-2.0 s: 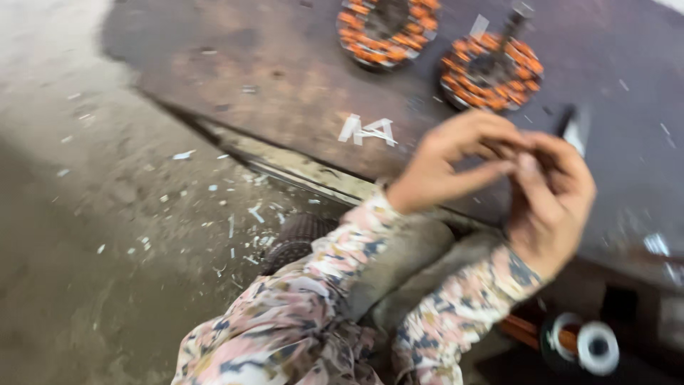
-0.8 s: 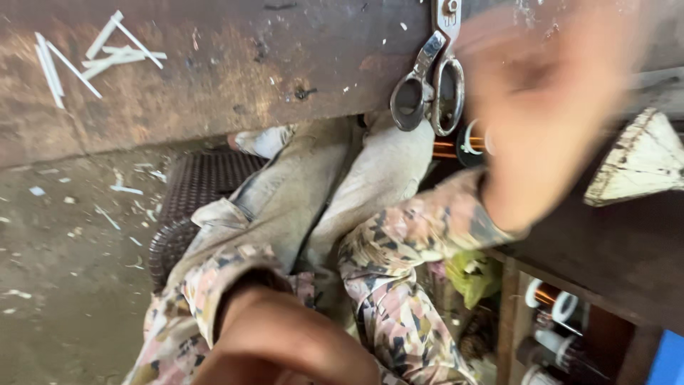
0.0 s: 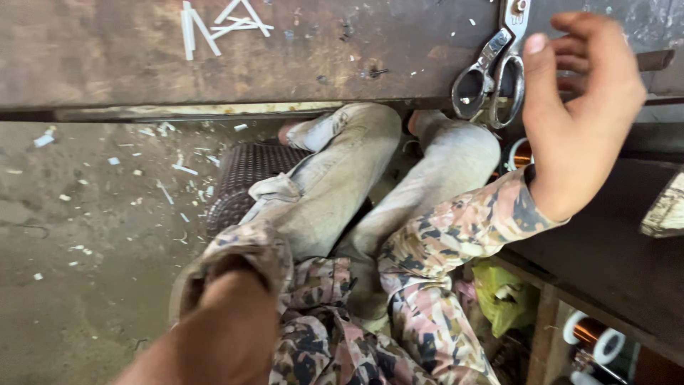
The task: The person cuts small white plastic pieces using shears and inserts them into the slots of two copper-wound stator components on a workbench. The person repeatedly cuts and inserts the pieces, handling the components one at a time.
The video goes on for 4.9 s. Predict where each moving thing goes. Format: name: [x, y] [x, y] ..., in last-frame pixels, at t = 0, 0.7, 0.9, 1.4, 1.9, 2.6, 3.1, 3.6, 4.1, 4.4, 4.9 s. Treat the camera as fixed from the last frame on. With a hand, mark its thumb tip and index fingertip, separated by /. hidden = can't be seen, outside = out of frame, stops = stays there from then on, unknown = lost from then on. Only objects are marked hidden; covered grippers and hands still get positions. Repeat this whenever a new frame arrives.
large metal shears: [516, 15] [502, 30] [500, 37] [499, 18] outside stops
small white plastic sleeve: [188, 27] outside outside outside outside outside outside outside outside outside outside
left hand: [368, 253]/[379, 242] [150, 3]/outside [146, 6]/outside [103, 3]/outside outside outside outside outside outside outside outside
right hand: [534, 58]/[550, 30] [458, 84]/[496, 75] [456, 75]/[489, 82] [460, 78]/[495, 55] outside outside outside outside outside outside outside

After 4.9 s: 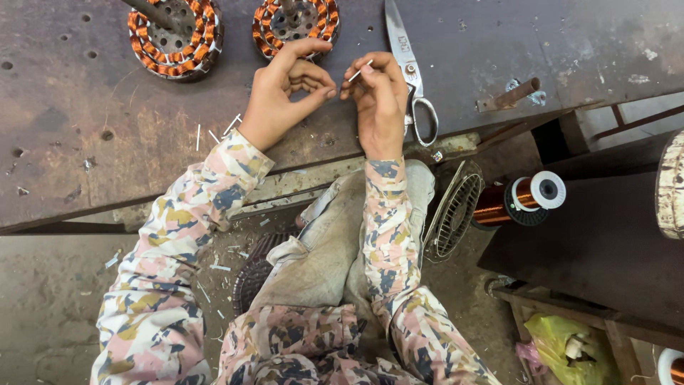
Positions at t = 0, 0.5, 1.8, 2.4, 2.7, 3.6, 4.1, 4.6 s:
small white plastic sleeve: [360, 71] [367, 59] [360, 61] [360, 61] [358, 62] [334, 78] [325, 89] [317, 85]
left hand: [328, 92]/[325, 44] [326, 100]/[319, 35] [330, 101]/[321, 38] [331, 102]/[323, 40] [328, 99]/[321, 36] [311, 84]/[290, 44] [307, 87]/[291, 44] [304, 87]/[292, 51]
right hand: [370, 68]/[366, 63] [377, 60]/[367, 49] [369, 61]/[360, 56] [368, 61]/[360, 57] [366, 61]/[358, 58] [337, 83]/[345, 78] [322, 92]/[327, 89] [330, 83]/[331, 83]

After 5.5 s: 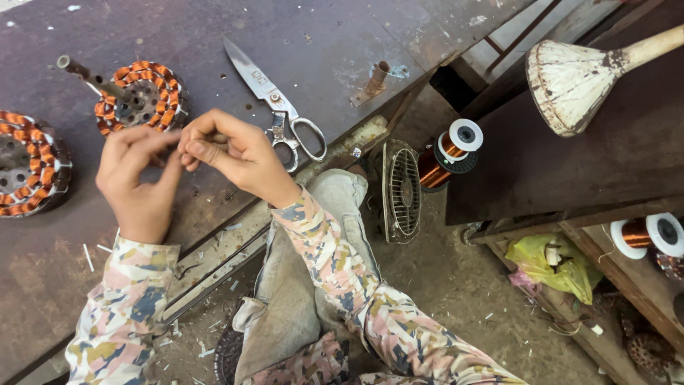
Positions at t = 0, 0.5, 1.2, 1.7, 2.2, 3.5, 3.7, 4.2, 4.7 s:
small white plastic sleeve: [89, 258] [89, 258] [89, 258] [34, 243] [245, 120] [229, 82] [230, 81] [252, 74] [275, 67]
left hand: [177, 150]/[167, 137] [167, 145]/[150, 128] [74, 245]/[57, 232] [44, 244]/[39, 227] [238, 111]/[223, 87] [180, 91]/[153, 65] [192, 86]/[171, 66] [199, 83]/[182, 71] [242, 88]/[233, 77]
right hand: [193, 147]/[189, 145] [192, 144]/[188, 138] [222, 117]/[233, 116] [220, 125]/[231, 126] [254, 98]/[248, 84] [236, 83]/[237, 76] [237, 89]/[238, 73] [242, 80]/[245, 73] [276, 70]/[278, 61]

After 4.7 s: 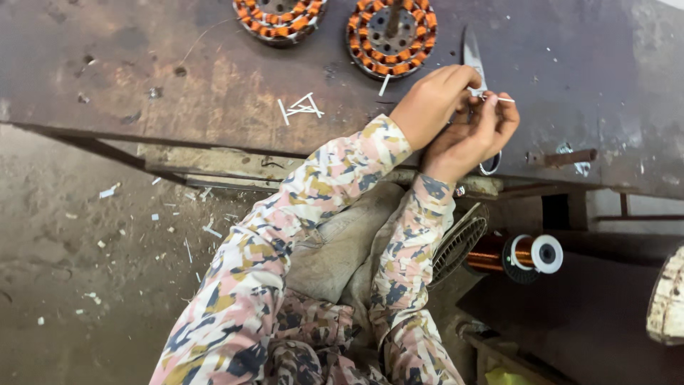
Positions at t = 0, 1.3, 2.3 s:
right hand: [498, 102]/[504, 97] [505, 114]/[496, 112] [489, 105]/[484, 109]

